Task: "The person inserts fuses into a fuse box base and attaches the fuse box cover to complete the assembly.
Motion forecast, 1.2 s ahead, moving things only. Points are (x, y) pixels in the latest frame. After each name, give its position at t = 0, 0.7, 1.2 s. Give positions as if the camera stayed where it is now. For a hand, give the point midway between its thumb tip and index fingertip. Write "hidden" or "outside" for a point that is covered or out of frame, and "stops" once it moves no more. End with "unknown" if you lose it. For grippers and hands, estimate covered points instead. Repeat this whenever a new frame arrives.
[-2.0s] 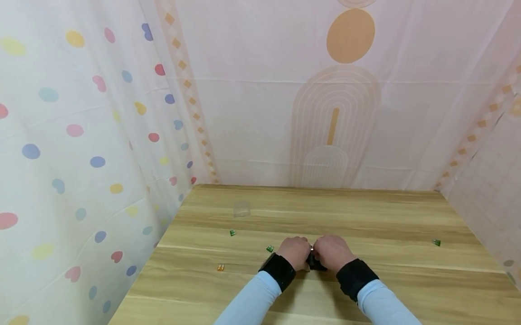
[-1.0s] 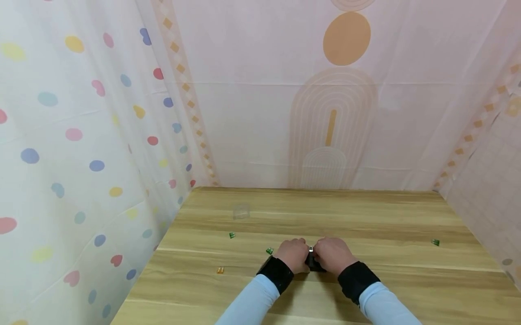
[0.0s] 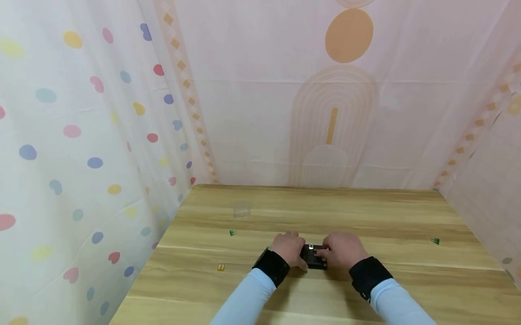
right hand: (309, 254) (328, 246) (342, 245)

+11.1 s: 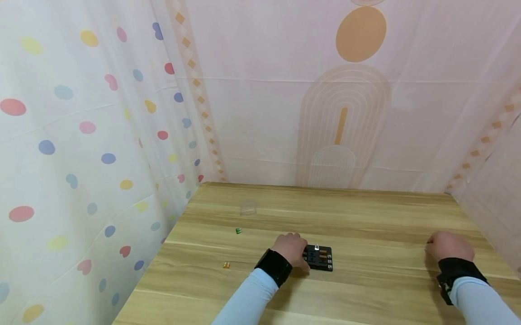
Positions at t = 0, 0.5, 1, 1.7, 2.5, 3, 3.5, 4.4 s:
right hand: (415, 246) (403, 243) (389, 243) (374, 245) (353, 248) (337, 250) (326, 252) (315, 256)

